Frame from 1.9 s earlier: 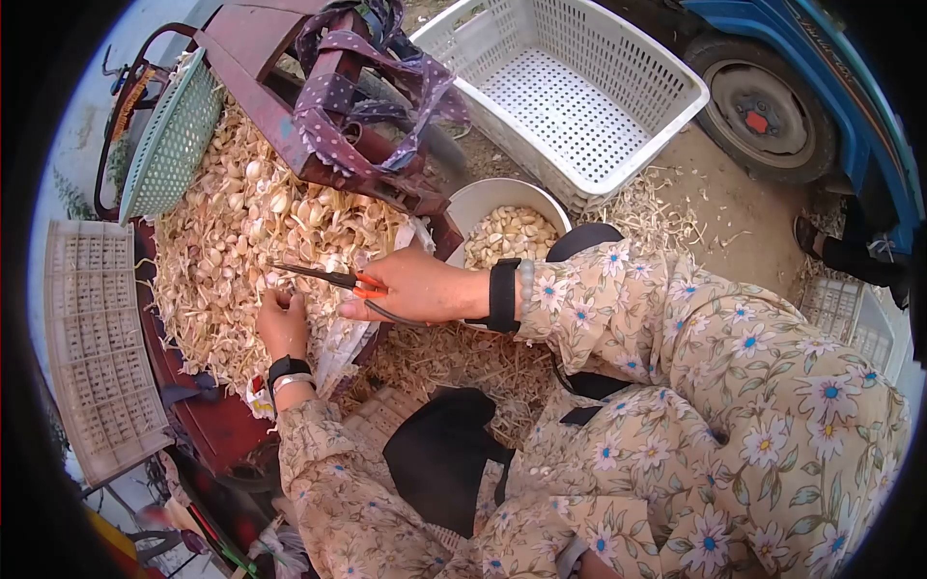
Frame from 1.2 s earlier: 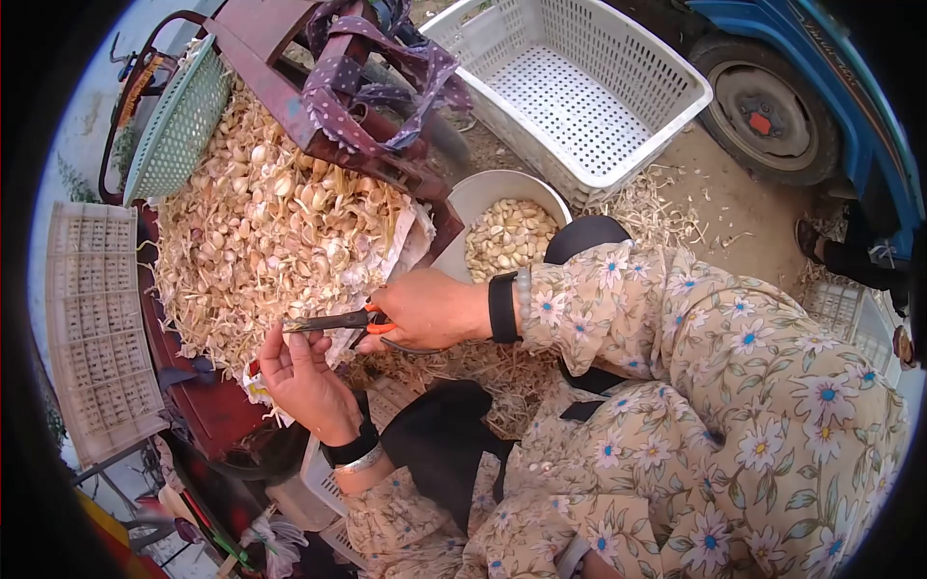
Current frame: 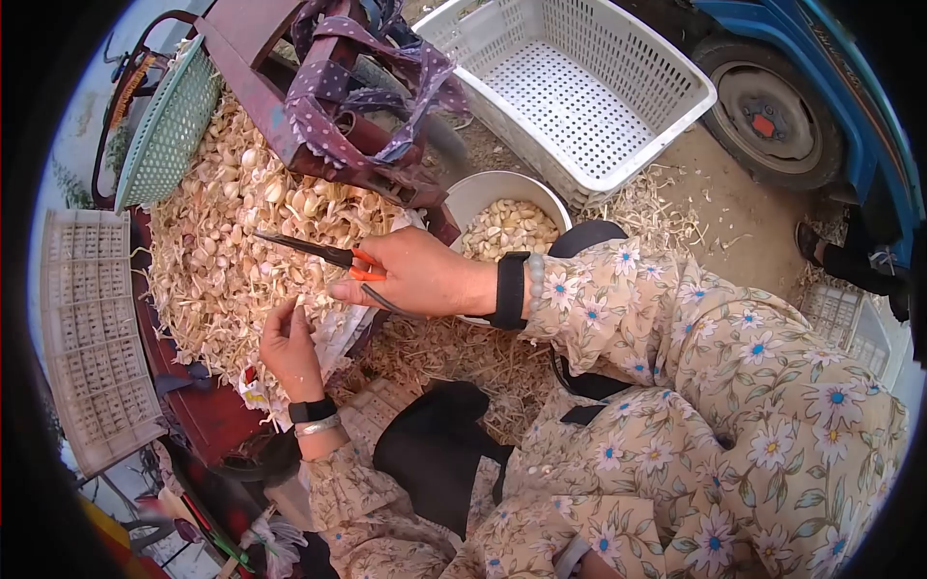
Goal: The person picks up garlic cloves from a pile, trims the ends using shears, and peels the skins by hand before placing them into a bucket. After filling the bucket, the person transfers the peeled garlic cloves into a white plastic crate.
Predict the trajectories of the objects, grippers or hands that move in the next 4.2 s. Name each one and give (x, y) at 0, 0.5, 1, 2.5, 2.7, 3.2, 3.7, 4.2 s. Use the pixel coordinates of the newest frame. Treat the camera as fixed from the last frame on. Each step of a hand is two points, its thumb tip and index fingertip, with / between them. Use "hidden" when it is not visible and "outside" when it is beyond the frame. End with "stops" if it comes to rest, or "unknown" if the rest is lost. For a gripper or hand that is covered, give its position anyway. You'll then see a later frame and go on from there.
orange-handled shears: (340, 256) (333, 280) (342, 320) (341, 297) (340, 301) (365, 401) (368, 346) (375, 352)
garlic clove: hidden (272, 319) (291, 352) (355, 377) (350, 366) (347, 352) (324, 370) (328, 385)
garlic clove: hidden hidden hidden (352, 347) (343, 342) (338, 362) (333, 382) (329, 402)
left hand: (298, 309)/(296, 302) (288, 310)/(279, 316) (293, 354)/(283, 347) (330, 369)/(338, 338) (332, 367)/(334, 337) (343, 359)/(348, 334) (335, 376)/(318, 366) (333, 385)/(320, 376)
right hand: (340, 298)/(378, 275) (338, 320)/(371, 295) (355, 359)/(375, 324) (347, 346)/(352, 337) (345, 347)/(349, 334) (374, 382)/(362, 372) (388, 368)/(394, 325) (389, 373)/(416, 337)

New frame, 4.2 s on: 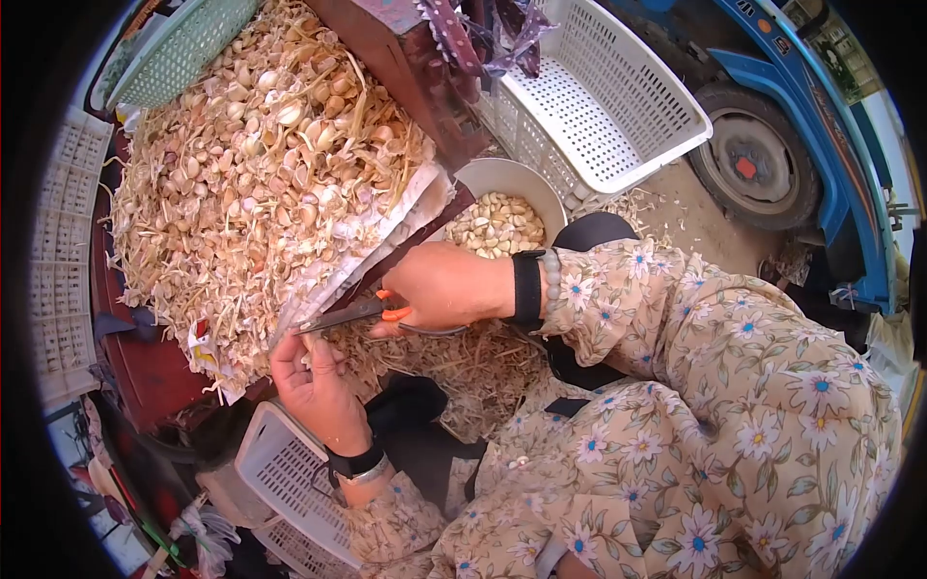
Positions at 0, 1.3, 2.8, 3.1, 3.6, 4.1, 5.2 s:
orange-handled shears: (368, 308) (354, 257) (356, 223) (356, 221) (357, 251) (362, 284) (359, 242)
garlic clove: (307, 340) (379, 385) hidden hidden hidden hidden hidden
garlic clove: (306, 360) (390, 417) hidden hidden hidden hidden hidden
garlic clove: hidden hidden hidden hidden (270, 267) (288, 314) hidden
left hand: (314, 340)/(298, 329) (368, 398)/(381, 383) (311, 230)/(307, 215) (309, 233)/(308, 233) (288, 262)/(270, 251) (294, 312)/(274, 296) (337, 517)/(325, 508)
right hand: (383, 334)/(415, 299) (357, 293)/(398, 278) (356, 257)/(402, 263) (355, 255)/(403, 261) (368, 290)/(397, 263) (375, 316)/(396, 277) (355, 272)/(399, 290)

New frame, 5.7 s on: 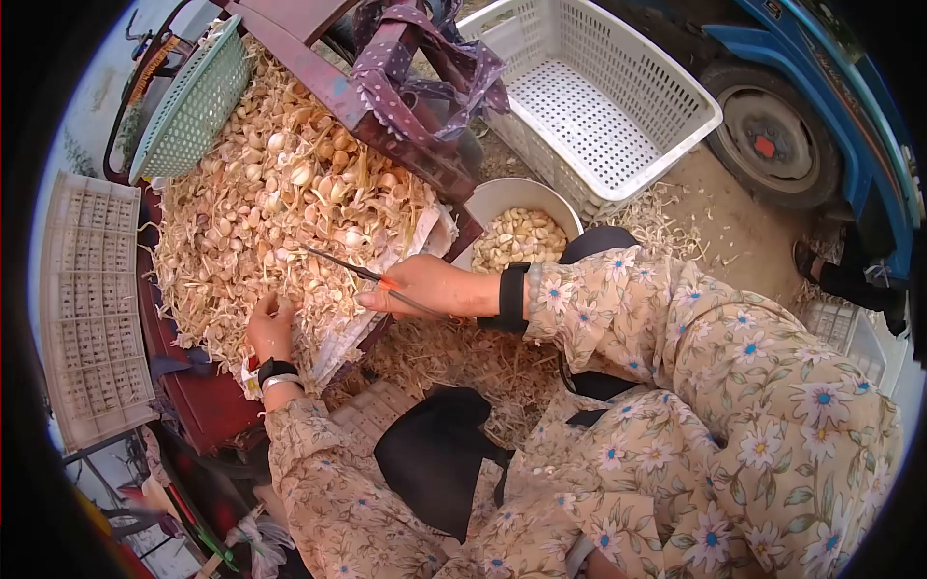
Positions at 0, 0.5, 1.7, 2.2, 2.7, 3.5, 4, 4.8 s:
orange-handled shears: (369, 275) (365, 276) (373, 288) (376, 350) (386, 368) (374, 293) (372, 265) (372, 277)
garlic clove: hidden hidden (364, 341) (318, 387) (339, 404) hidden hidden hidden
left hand: (286, 303)/(271, 294) (275, 318)/(270, 313) (361, 358)/(340, 340) (321, 392)/(305, 377) (343, 414)/(327, 399) (367, 515)/(358, 509) (316, 269)/(305, 260) (312, 292)/(303, 279)
right hand: (363, 299)/(413, 307) (362, 305)/(411, 312) (371, 343)/(369, 340) (395, 368)/(393, 333) (406, 384)/(411, 347) (370, 324)/(422, 334) (363, 289)/(412, 312) (365, 305)/(411, 317)

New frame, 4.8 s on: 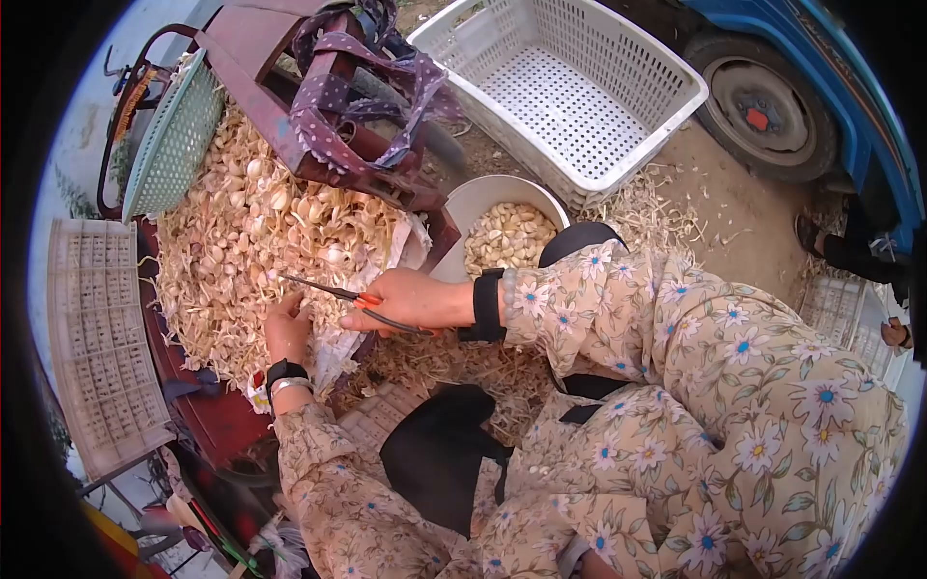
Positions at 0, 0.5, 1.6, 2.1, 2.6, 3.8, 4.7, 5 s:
orange-handled shears: (349, 295) (350, 294) (349, 296) (342, 343) (373, 366) (388, 383) (394, 433) (405, 437)
garlic clove: hidden hidden (344, 368) (360, 374) (341, 429) (351, 427) (368, 483) (379, 483)
left hand: (306, 308)/(297, 295) (290, 314)/(289, 303) (357, 354)/(350, 344) (347, 376)/(359, 364) (303, 412)/(320, 389) (353, 430)/(348, 409) (367, 487)/(361, 474) (382, 485)/(373, 477)
right hand: (343, 324)/(392, 329) (344, 322)/(394, 328) (350, 340)/(355, 338) (370, 373)/(362, 357) (396, 375)/(393, 344) (403, 395)/(414, 359) (416, 444)/(409, 408) (428, 447)/(417, 414)

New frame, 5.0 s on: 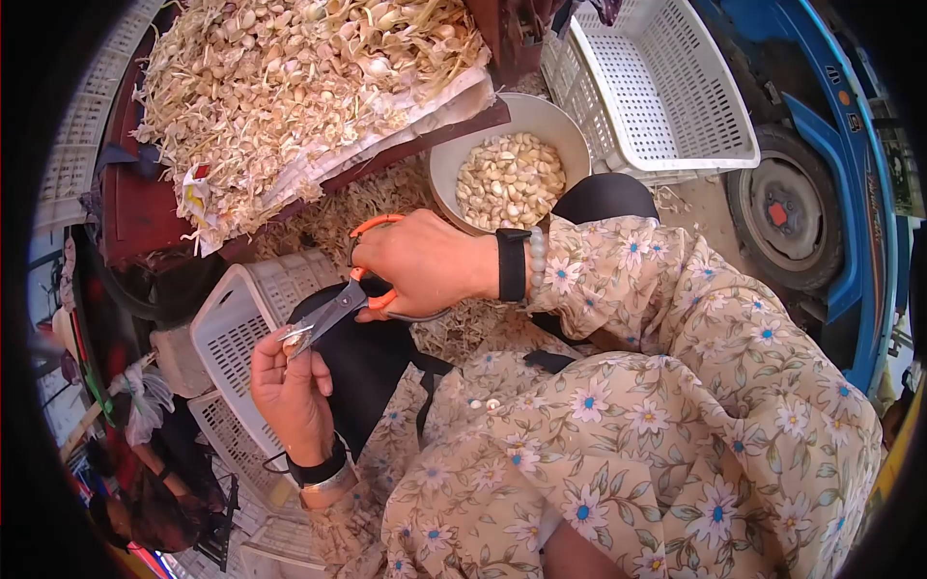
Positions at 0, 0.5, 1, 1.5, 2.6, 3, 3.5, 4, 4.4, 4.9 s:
orange-handled shears: (352, 295) (362, 305) (359, 311) (357, 233) (358, 125) (366, 93) (352, 102) (377, 67) stops
left hand: (298, 345)/(289, 331) (306, 347)/(301, 336) (305, 356)/(299, 346) (278, 419)/(272, 423) (272, 102)/(269, 88) (224, 114)/(216, 105) (261, 113)/(231, 70) (276, 122)/(267, 119) (260, 125)/(254, 138) (264, 146)/(254, 153)
right hand: (374, 318)/(379, 272) (379, 327)/(391, 286) (378, 326)/(395, 289) (364, 268)/(408, 245) (348, 157)/(397, 175) (344, 123)/(387, 161) (367, 136)/(402, 97) (374, 100)/(418, 71) stops

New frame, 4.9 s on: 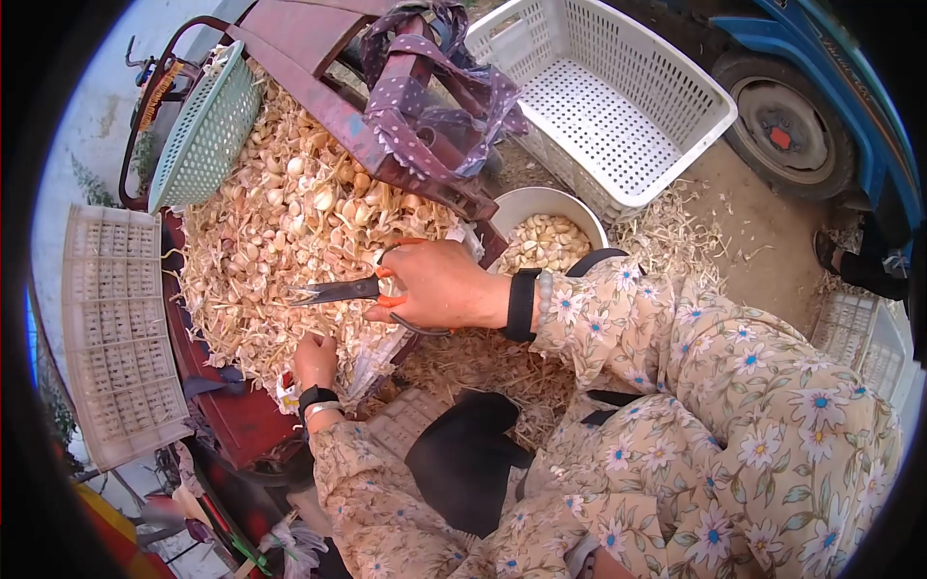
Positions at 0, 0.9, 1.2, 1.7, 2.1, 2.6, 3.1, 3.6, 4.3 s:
orange-handled shears: (366, 288) (366, 290) (367, 289) (369, 290) (372, 322) (376, 330) (374, 292) (374, 284) (371, 293)
left hand: (329, 338)/(324, 344) (305, 307)/(304, 308) (308, 322)/(311, 325) (289, 318)/(290, 313) (311, 354)/(291, 339) (327, 357)/(309, 361) (302, 349)/(294, 353) (315, 317)/(308, 308) (354, 351)/(354, 347)
right hand: (378, 317)/(395, 275) (376, 320)/(397, 282) (378, 320)/(398, 282) (380, 320)/(401, 284) (391, 352)/(400, 306) (390, 360)/(400, 319) (374, 330)/(411, 306) (374, 319)/(408, 302) (375, 337)/(377, 329)

